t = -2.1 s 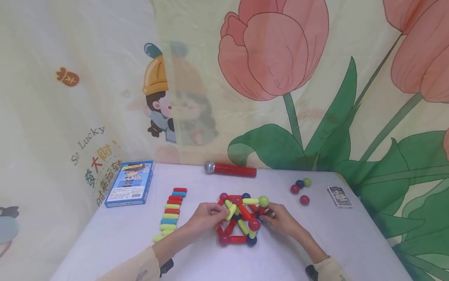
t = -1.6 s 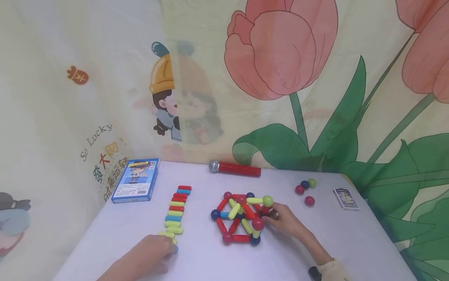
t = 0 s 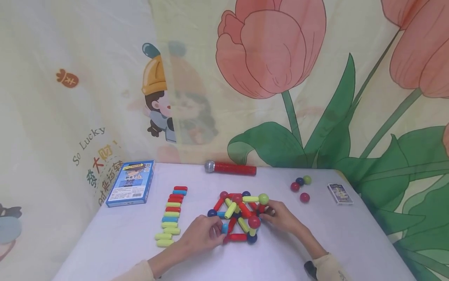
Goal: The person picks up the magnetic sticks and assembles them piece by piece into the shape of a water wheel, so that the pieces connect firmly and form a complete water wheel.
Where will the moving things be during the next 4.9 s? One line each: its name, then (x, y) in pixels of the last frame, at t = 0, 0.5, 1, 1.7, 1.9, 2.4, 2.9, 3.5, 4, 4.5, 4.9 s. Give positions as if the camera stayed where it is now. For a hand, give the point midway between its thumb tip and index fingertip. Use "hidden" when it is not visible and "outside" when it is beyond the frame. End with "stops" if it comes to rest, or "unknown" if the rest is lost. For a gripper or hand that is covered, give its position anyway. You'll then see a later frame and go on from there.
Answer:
yellow-green magnetic stick: (231, 210) (231, 210) (238, 214) (243, 217) (243, 217) (243, 215) (244, 215) stops
light blue magnetic stick: (224, 228) (225, 230) (240, 235) (247, 239) (247, 239) hidden hidden hidden (249, 241) (255, 236) (255, 236)
red magnetic ball: (304, 197) (304, 197) (304, 197) (305, 199) (294, 197) (246, 231) (250, 230) (252, 231) (252, 231) (257, 227) (258, 227)
left hand: (224, 236) (219, 229) (217, 235) (220, 242) (220, 242) (220, 242) (220, 242) (221, 242) (215, 226) (189, 237) (170, 237)
right hand: (257, 214) (258, 214) (255, 201) (301, 201) (288, 201) (240, 237) (243, 234) (247, 235) (250, 254) (253, 245) (253, 244)

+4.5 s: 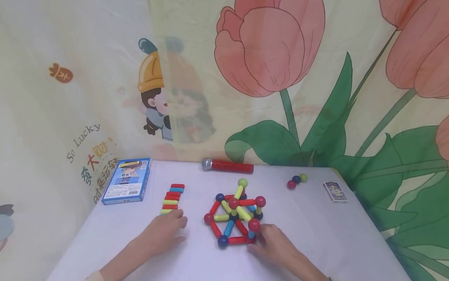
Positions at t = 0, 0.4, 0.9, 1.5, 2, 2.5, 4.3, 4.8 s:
light blue magnetic stick: (252, 233) (252, 234) (252, 234) (252, 234) (254, 232) (259, 224) stops
red magnetic ball: (254, 225) (255, 225) (254, 225) (254, 225) (256, 223) (262, 214) stops
yellow-green magnetic stick: (169, 231) (169, 232) (182, 226) (224, 211) (226, 212) (232, 211) stops
yellow-green magnetic stick: (162, 241) (162, 241) hidden hidden hidden hidden (161, 248) (182, 235)
red magnetic ball: (291, 184) (291, 184) (291, 184) (291, 184) (291, 184) (291, 185) (309, 185) (309, 185)
left hand: (186, 235) (166, 235) (179, 232) (223, 219) (212, 223) (204, 238) (160, 247) (177, 241)
right hand: (249, 243) (249, 242) (249, 242) (248, 242) (251, 240) (289, 191) (278, 205) (275, 211)

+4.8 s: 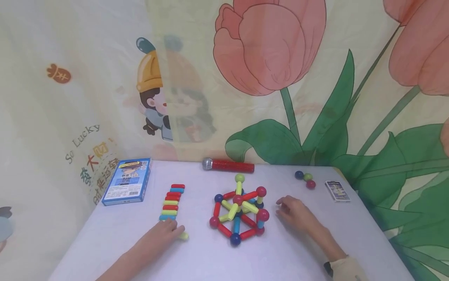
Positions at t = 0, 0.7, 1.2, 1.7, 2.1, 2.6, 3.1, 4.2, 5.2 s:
yellow-green magnetic stick: (182, 236) (190, 231) (198, 225) (230, 233) (233, 232) (235, 233) (235, 232) (235, 236) (238, 241)
red magnetic ball: (311, 184) (311, 184) (311, 184) (311, 184) (311, 184) (311, 184) (310, 183) (236, 227) (238, 232)
left hand: (178, 242) (184, 239) (195, 233) (232, 237) (235, 237) (231, 228) (233, 227) (221, 231) (217, 237)
right hand: (276, 211) (276, 213) (278, 215) (274, 218) (276, 215) (300, 189) (309, 183) (234, 231) (261, 229)

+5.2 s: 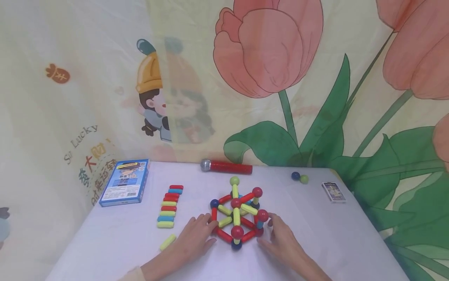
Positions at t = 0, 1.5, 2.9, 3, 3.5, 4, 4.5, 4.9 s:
light blue magnetic stick: (260, 225) (264, 214) stops
red magnetic ball: (262, 215) (266, 206) stops
yellow-green magnetic stick: (236, 217) (246, 217) stops
yellow-green magnetic stick: (236, 241) (251, 240) stops
red magnetic ball: (237, 232) (253, 231) stops
yellow-green magnetic stick: (167, 243) (228, 218) stops
yellow-green magnetic stick: (165, 225) (165, 225) (167, 225) (169, 226) (208, 229) (224, 234) stops
green magnetic ball: (304, 179) (304, 179) (304, 179) (304, 179) (304, 179) (303, 178) (301, 181) (299, 186)
left hand: (215, 237) (229, 222) (164, 229) (165, 229) (209, 234) (225, 239) (214, 220) (213, 222)
right hand: (260, 229) (259, 218) (259, 218) (259, 218) (263, 218) (299, 179) (300, 183) (294, 185)

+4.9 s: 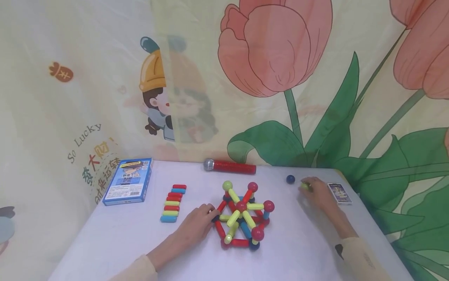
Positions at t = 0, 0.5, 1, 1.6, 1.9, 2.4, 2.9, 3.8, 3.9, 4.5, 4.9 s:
yellow-green magnetic stick: (233, 218) hidden hidden hidden hidden (232, 227) (232, 226) (232, 224) (233, 225) (233, 224) (235, 219)
green magnetic ball: (304, 187) (230, 237) (228, 238) (228, 238) (228, 237) stops
left hand: (216, 222) (215, 224) (215, 225) (215, 224) (215, 225) (215, 224) (215, 224) (230, 239) (229, 239) (227, 237) (170, 223)
right hand: (299, 186) (225, 242) (223, 246) (224, 240) (225, 238) (227, 233) (225, 236) (229, 228) (229, 228) (231, 224) (270, 202)

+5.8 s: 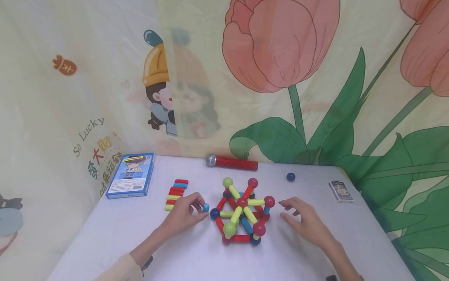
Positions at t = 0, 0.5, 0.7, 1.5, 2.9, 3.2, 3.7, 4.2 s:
light blue magnetic stick: (206, 208) (215, 207) (215, 207) (216, 207) hidden (216, 207) stops
yellow-green magnetic stick: (170, 208) (170, 208) (170, 208) (176, 209) (229, 201) (229, 200) (229, 201) hidden
dark blue magnetic ball: (290, 177) (290, 177) (290, 177) (290, 177) (293, 184) (289, 177) (216, 194) (214, 201)
left hand: (204, 212) (216, 210) (217, 209) (177, 211) (229, 203) (214, 210) (213, 218) (214, 218)
right hand: (279, 211) (282, 210) (284, 206) (291, 180) (291, 184) (286, 178) (215, 198) (211, 204)

